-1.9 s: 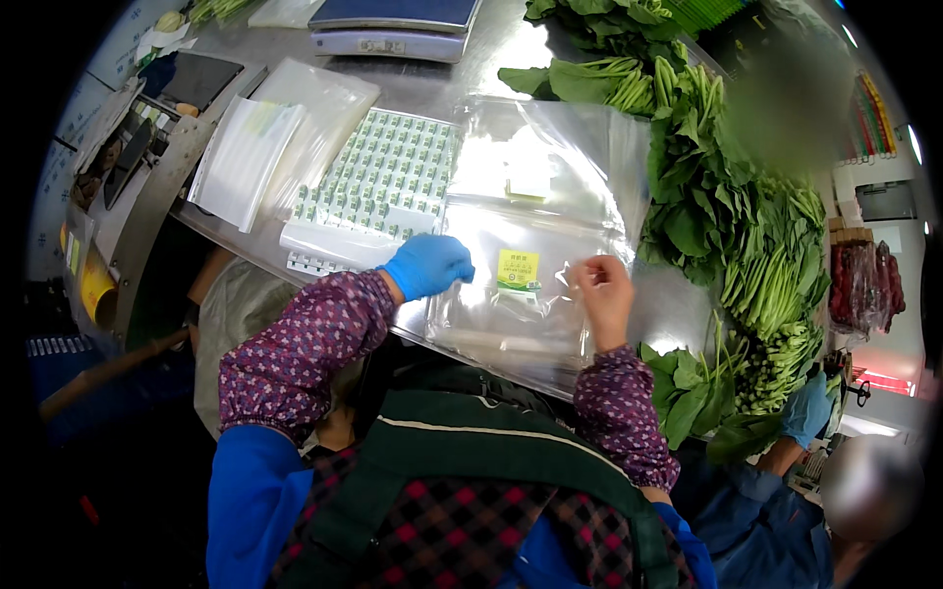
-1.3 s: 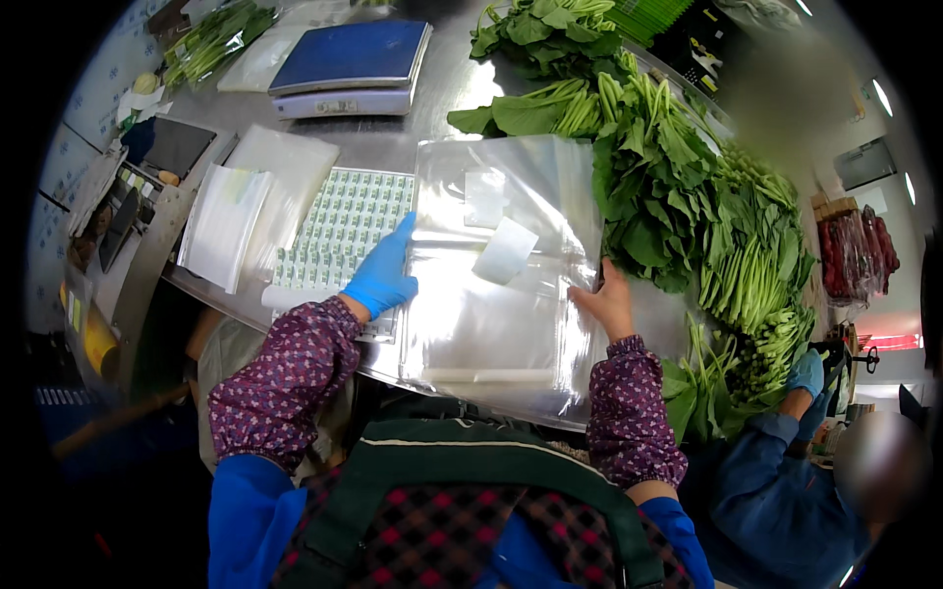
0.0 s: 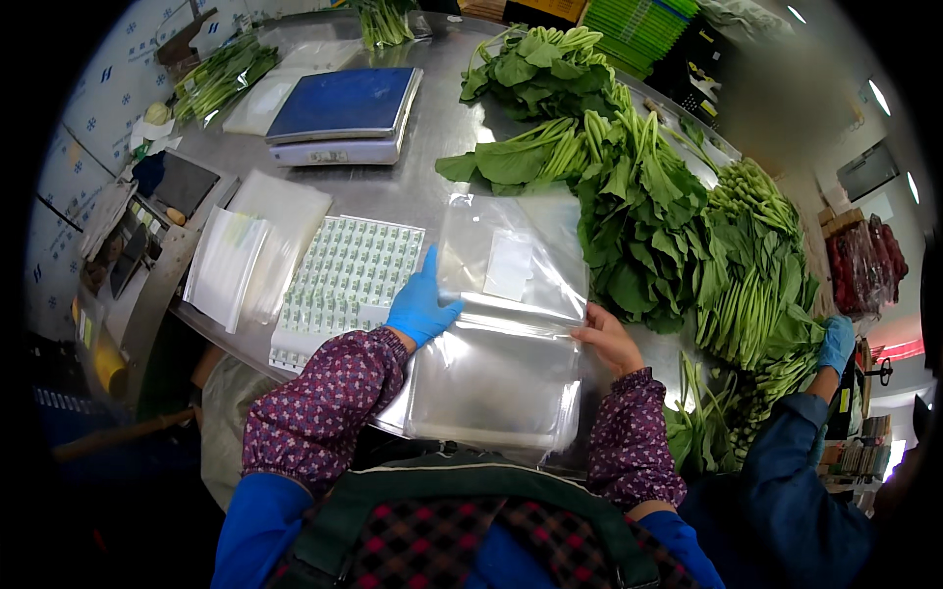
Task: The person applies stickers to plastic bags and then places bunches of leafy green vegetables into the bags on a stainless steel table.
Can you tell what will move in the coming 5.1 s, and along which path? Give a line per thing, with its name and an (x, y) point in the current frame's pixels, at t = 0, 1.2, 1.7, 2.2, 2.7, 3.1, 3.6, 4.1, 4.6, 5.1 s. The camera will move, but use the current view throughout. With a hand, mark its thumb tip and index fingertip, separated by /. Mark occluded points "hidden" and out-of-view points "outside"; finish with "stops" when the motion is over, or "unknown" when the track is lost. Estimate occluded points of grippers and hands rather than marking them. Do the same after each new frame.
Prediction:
stack of labeled clear plastic bags: (513, 262) (498, 380) (515, 406) (509, 415) (439, 387) (364, 319) (328, 178) (269, 248) (232, 261) (206, 316)
white backing paper sheets: (225, 267) (225, 267) (225, 267) (225, 267) (225, 267) (225, 267) (170, 261) (146, 413) (337, 525) (384, 553)
gray-green woven sack: (230, 412) (230, 412) (230, 412) (230, 412) (230, 412) (230, 412) (230, 412) (230, 412) (230, 412) (254, 465)
left hand: (462, 307)/(431, 252) (462, 315)/(469, 297) (493, 390)/(520, 352) (498, 414)/(516, 366) (322, 380)/(357, 364) (274, 342)/(280, 314) (175, 319)/(174, 310) (160, 450)/(157, 434) (340, 546)/(340, 538) (405, 570)/(412, 565)
right hand: (570, 329)/(567, 307) (587, 374)/(569, 351) (598, 369)/(594, 342) (639, 353)/(629, 331) (548, 360)/(548, 317) (479, 257)/(474, 218) (365, 112)/(370, 81) (294, 199)/(289, 188) (241, 226)/(230, 221) (274, 420)/(264, 422)

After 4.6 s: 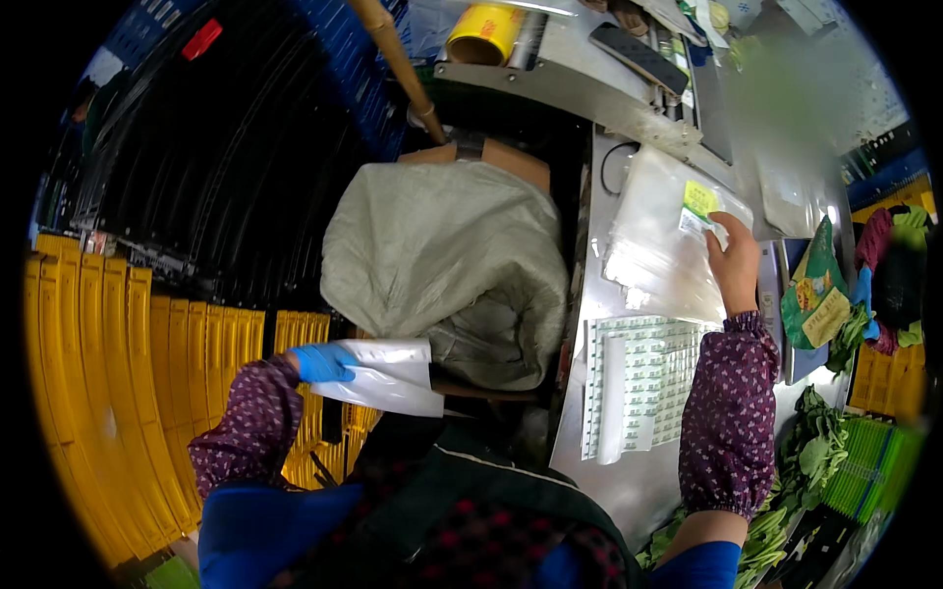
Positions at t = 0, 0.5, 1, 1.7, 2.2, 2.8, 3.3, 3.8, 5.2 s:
white backing paper sheets: (380, 375) (347, 401) (364, 459) stops
gray-green woven sack: (449, 272) (427, 282) (406, 284) (403, 254) (418, 211) (429, 204) (396, 197) (393, 192) (415, 187)
left hand: (353, 379)/(358, 370) (336, 430)/(341, 429) (352, 345)/(320, 288) (333, 119)/(345, 110) (308, 148)/(331, 121) (364, 118)/(380, 119) (378, 87)/(387, 109) (374, 85)/(384, 108) (365, 113)/(381, 103)
right hand: (712, 234)/(716, 217) (500, 300)/(493, 285) (488, 172)/(482, 161) (410, 299)/(401, 260) (585, 185)/(580, 143) (479, 164)/(484, 168) (466, 236)/(482, 215) (454, 231)/(471, 204) (439, 217)/(462, 209)

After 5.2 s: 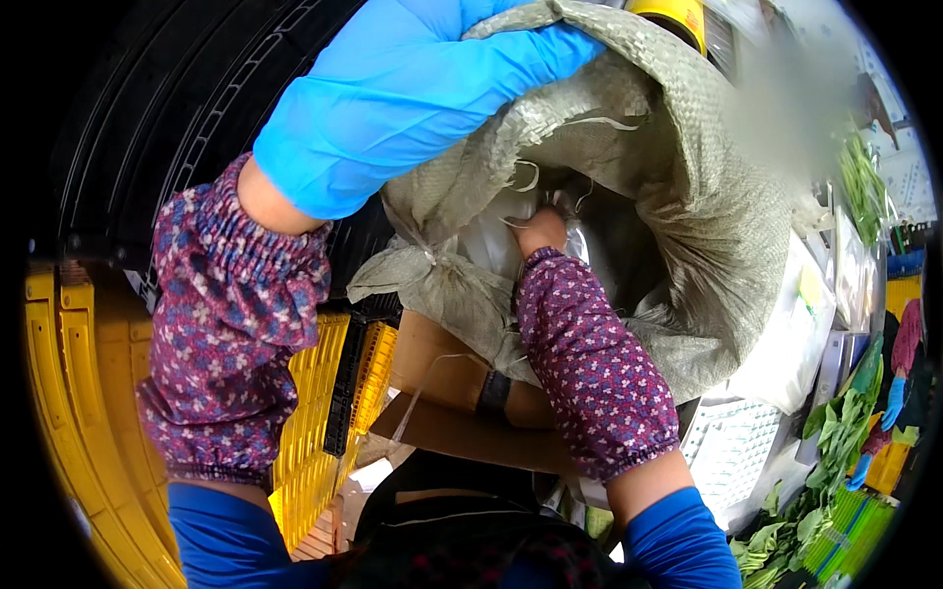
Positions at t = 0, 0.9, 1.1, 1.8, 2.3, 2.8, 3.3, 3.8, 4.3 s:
gray-green woven sack: (597, 214) (599, 222) (601, 222) (592, 235) (606, 243) (592, 250) (584, 275) (583, 281) (576, 287)
stack of plain clear plastic bags: hidden hidden hidden hidden (473, 264) (469, 279) (462, 298) (464, 302) (454, 306)
left hand: (553, 60)/(562, 57) (490, 28)/outside (505, 33)/outside (502, 67)/(536, 23) (585, 52)/(616, 23) (669, 94)/(688, 80) (680, 132)/(708, 107) (703, 166)/(724, 143) (676, 133)/(692, 114)
right hand: (507, 221)/(533, 216) (520, 221)/(560, 173) (524, 228)/(554, 178) (507, 274)/(502, 265) (480, 285)/(482, 296) (508, 266)/(539, 246) (507, 260)/(532, 231) (507, 245)/(526, 235) (465, 250)/(475, 233)

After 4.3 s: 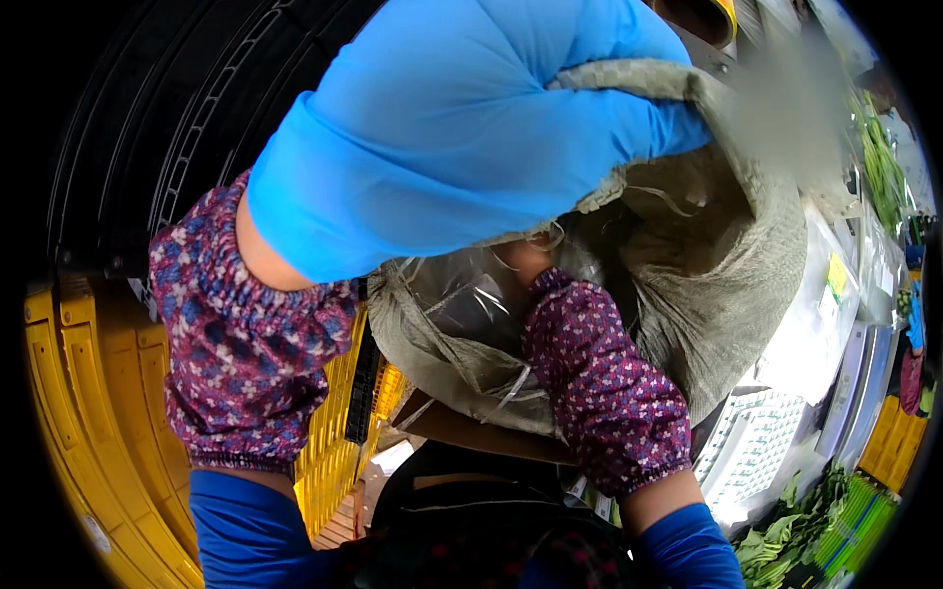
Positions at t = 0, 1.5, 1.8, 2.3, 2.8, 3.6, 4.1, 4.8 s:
gray-green woven sack: (597, 272) (644, 296) (572, 284) (617, 308) stops
stack of plain clear plastic bags: (479, 287) (679, 298) (817, 367) (805, 513) (750, 581) (644, 587) (645, 553) (646, 553)
left hand: (686, 134)/(704, 113) (724, 68)/(715, 62) (625, 116)/(641, 83) (790, 514)/(806, 471) (759, 548)/(763, 533) (616, 565)/(623, 544) (697, 467)/(733, 481) (618, 549)/(619, 544)
right hand: (489, 232)/(499, 215) (711, 362)/(717, 344) (802, 458)/(810, 444) (770, 538)/(783, 527) outside/(722, 577) outside/(633, 588) (627, 575)/(646, 565) (627, 584)/(615, 587)

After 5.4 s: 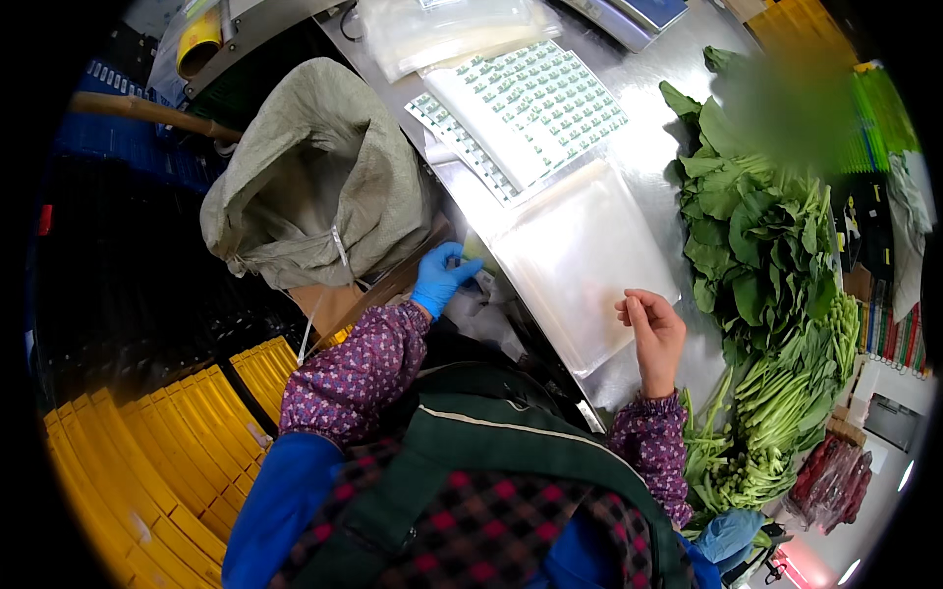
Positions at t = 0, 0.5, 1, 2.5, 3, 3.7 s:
sheets of small green stickers: (523, 115) (523, 115) (523, 115) (505, 119) (529, 104) (484, 6)
strip of yellow-green labels: (474, 258) (290, 253) (258, 411) (480, 223) (474, 225) (417, 143)
left hand: (475, 261)/(470, 255) (152, 244)/(153, 230) unknown
right hand: (633, 301)/(627, 292) (692, 299)/(687, 290) (687, 252)/(680, 245) (562, 104)/(586, 95) (588, 100)/(583, 94) (584, 7)/(580, 0)

